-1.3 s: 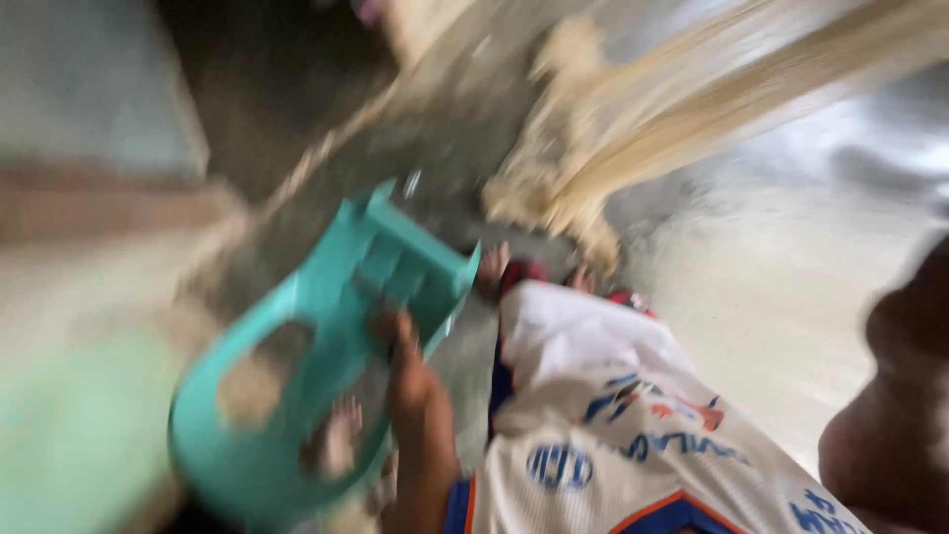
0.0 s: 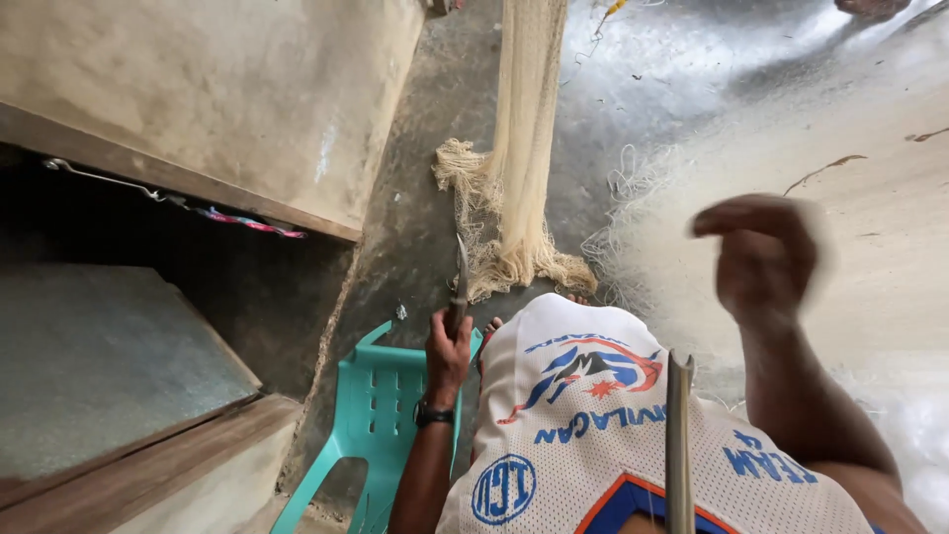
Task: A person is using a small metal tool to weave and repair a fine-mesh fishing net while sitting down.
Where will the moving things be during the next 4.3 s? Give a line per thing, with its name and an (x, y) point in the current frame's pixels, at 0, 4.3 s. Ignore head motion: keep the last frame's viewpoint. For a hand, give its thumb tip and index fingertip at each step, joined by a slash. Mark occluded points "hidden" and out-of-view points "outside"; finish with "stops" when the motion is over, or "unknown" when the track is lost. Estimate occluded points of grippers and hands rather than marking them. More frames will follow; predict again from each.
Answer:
cream fine-mesh fishing net: (520, 156) (550, 182)
left hand: (469, 317)/(454, 309) outside/(664, 1)

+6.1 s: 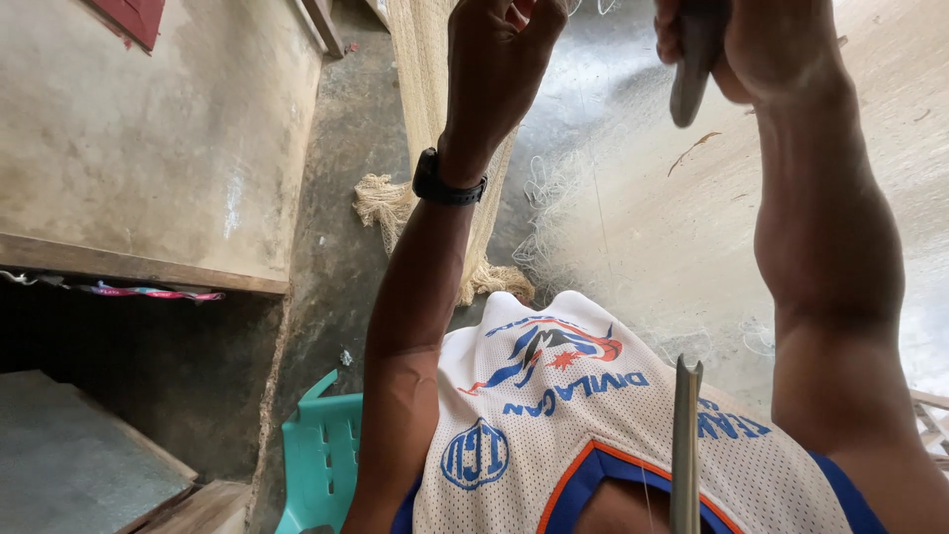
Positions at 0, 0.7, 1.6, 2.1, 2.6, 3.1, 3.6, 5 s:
knife with dark handle: (697, 44) (642, 82) (652, 82) (643, 97) (603, 110) (613, 117) (668, 130) (652, 108)
cream fine-mesh fishing net: (445, 126) (437, 125) (477, 201) (437, 114) (429, 114) (432, 124) (472, 221) (485, 204)
left hand: outside/(533, 38) outside/(541, 32) (568, 19)/(542, 16) outside/(568, 23) outside/(590, 19) (606, 20)/(608, 26) (580, 32)/(574, 37) (581, 21)/(578, 8)
right hand: outside/(666, 20) (610, 36)/(600, 59) (627, 23)/(618, 43) (614, 38)/(601, 49) (610, 50)/outside (630, 49)/(615, 22) (706, 73)/(664, 32) (647, 21)/(647, 64)

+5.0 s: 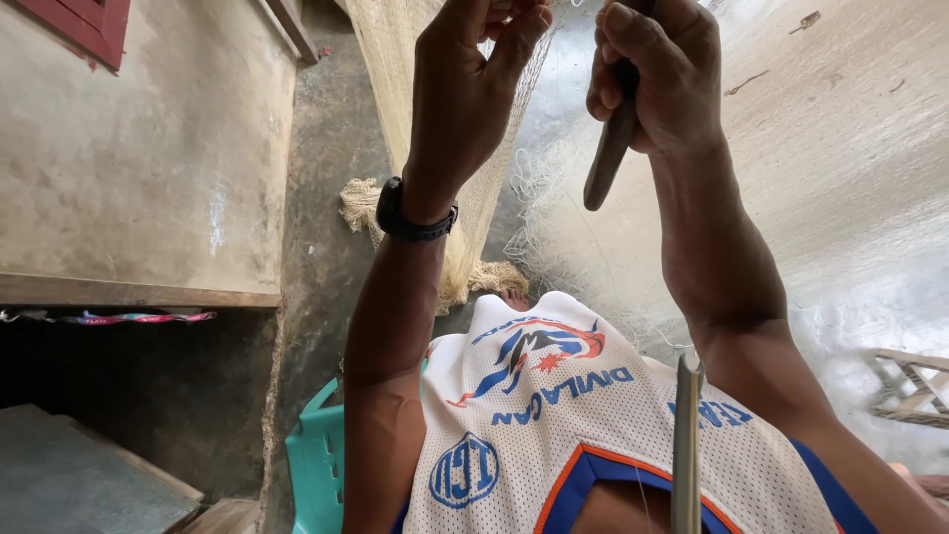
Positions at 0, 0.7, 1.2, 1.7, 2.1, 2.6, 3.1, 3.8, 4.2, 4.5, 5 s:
knife with dark handle: (623, 96) (630, 124) (552, 201) (471, 205) (241, 214) (278, 388) (314, 465) (327, 477) (231, 509) hidden hidden
metal netting needle: (687, 445) (687, 445) (687, 445) (687, 445) (687, 445) (687, 445) (366, 373) (332, 445) (154, 503) outside (307, 384)
cream fine-mesh fishing net: (472, 200) (471, 198) (445, 193) (420, 181) (420, 181) (420, 181) (420, 181) (420, 181) (420, 181) (420, 181) (412, 174)
left hand: (542, 12)/outside (497, 19)/(506, 7) (464, 26)/(471, 2) (325, 134)/(314, 102) (399, 340)/(368, 320) (351, 408)/(345, 417) (381, 456)/(379, 469) (390, 453)/(389, 465) (345, 391)/(332, 388) (284, 200)/(275, 189) (373, 57)/(344, 34)
right hand: (611, 8)/(614, 52) (641, 21)/(622, 10) (543, 178)/(542, 175) (441, 253)/(438, 244) (375, 292)/(365, 288) (567, 263)/(590, 291) (399, 355)/(381, 334) (365, 406)/(342, 409) (267, 427)/(229, 432) (289, 525)/(236, 527) outside

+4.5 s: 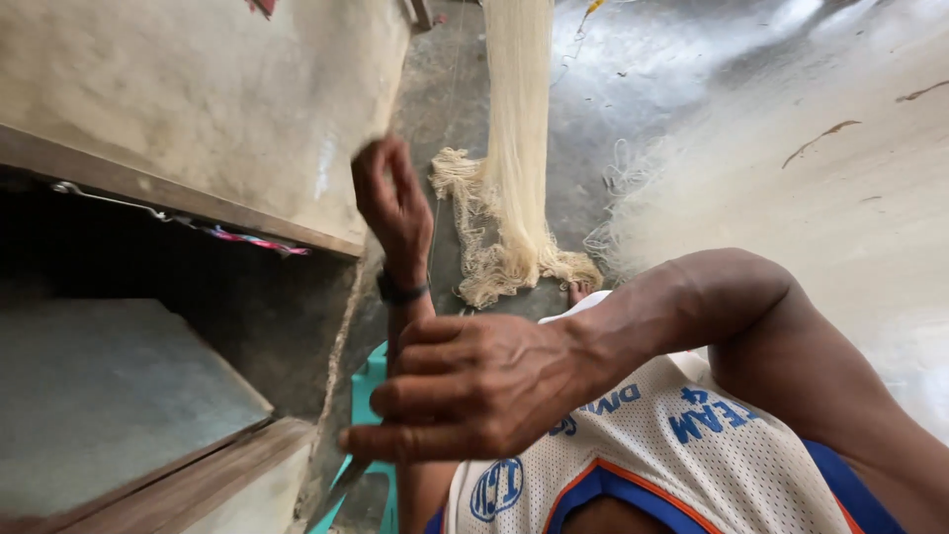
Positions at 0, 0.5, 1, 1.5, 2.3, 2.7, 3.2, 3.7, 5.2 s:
metal netting needle: (350, 472) (430, 313) (499, 175) (559, 54) (574, 37) outside outside outside (527, 188)
cream fine-mesh fishing net: (516, 156) (505, 157) (497, 119) (502, 115) (503, 110) (502, 30) (526, 181) (528, 176) (529, 164)
left hand: (400, 154)/(393, 142) outside outside outside outside outside outside outside outside
right hand: (393, 446)/(343, 438) outside (626, 144)/(605, 134) (533, 114)/(524, 87) (539, 103)/(534, 81) (628, 18)/outside outside outside (511, 218)/(501, 208)

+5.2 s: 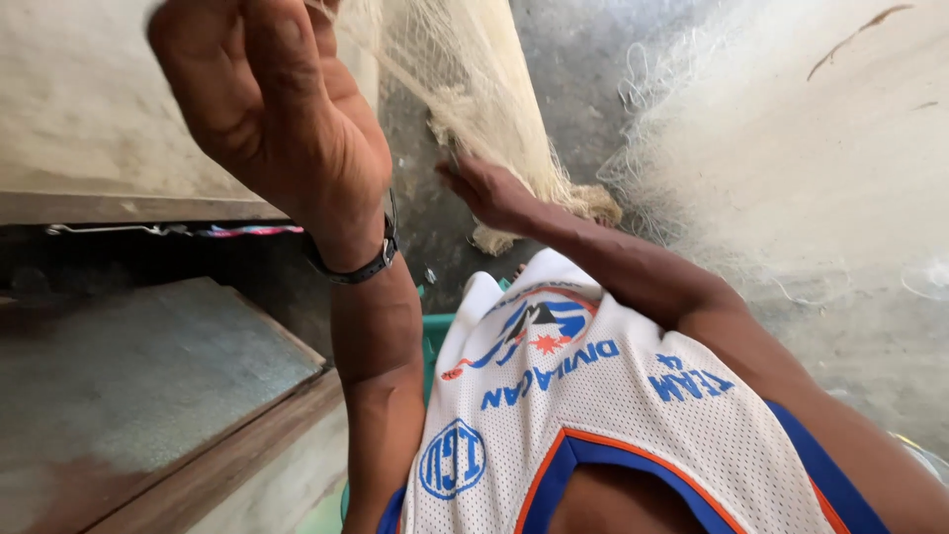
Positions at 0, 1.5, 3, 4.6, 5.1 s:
metal netting needle: (454, 154) (710, 122) (335, 95) hidden hidden
cream fine-mesh fishing net: (489, 104) (425, 112) (417, 47) (399, 100) (397, 89)
left hand: (262, 8)/outside (205, 41)/(195, 16) (196, 55)/(210, 32) (247, 27)/(260, 8) (298, 62)/(241, 38)
right hand: (451, 182)/(444, 171) (672, 131)/(671, 126) (352, 127)/(339, 116) unknown

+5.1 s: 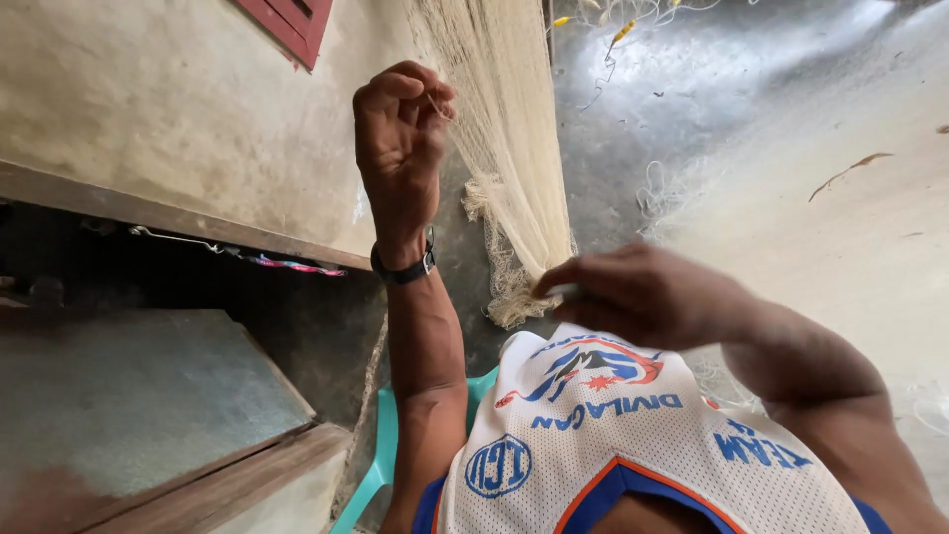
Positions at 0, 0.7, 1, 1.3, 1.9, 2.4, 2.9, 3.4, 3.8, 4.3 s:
metal netting needle: hidden (346, 340) (291, 352) (292, 351) (459, 63) (472, 96) (467, 118) (703, 185) (645, 193) (510, 308)
cream fine-mesh fishing net: (512, 148) (534, 127) (534, 136) (537, 136) (528, 179) (541, 176) (576, 244) (572, 136) (544, 143) (543, 139)
left hand: (441, 120)/(419, 96) (430, 129)/(424, 126) (426, 128)/(413, 124) (410, 136)/(406, 129) (404, 126)/(404, 129) (427, 115)/(433, 117) (491, 112)/(492, 105) (483, 100)/(489, 107) (435, 104)/(439, 111) (451, 136)/(451, 135)
right hand: (564, 315)/(539, 292) (380, 342)/(331, 289) (337, 352)/(280, 294) (338, 347)/(279, 293) (483, 82)/(456, 47) (489, 105)/(492, 91) (477, 108)/(463, 85) (732, 203)/(710, 188) (634, 198)/(615, 190) (511, 312)/(493, 295)

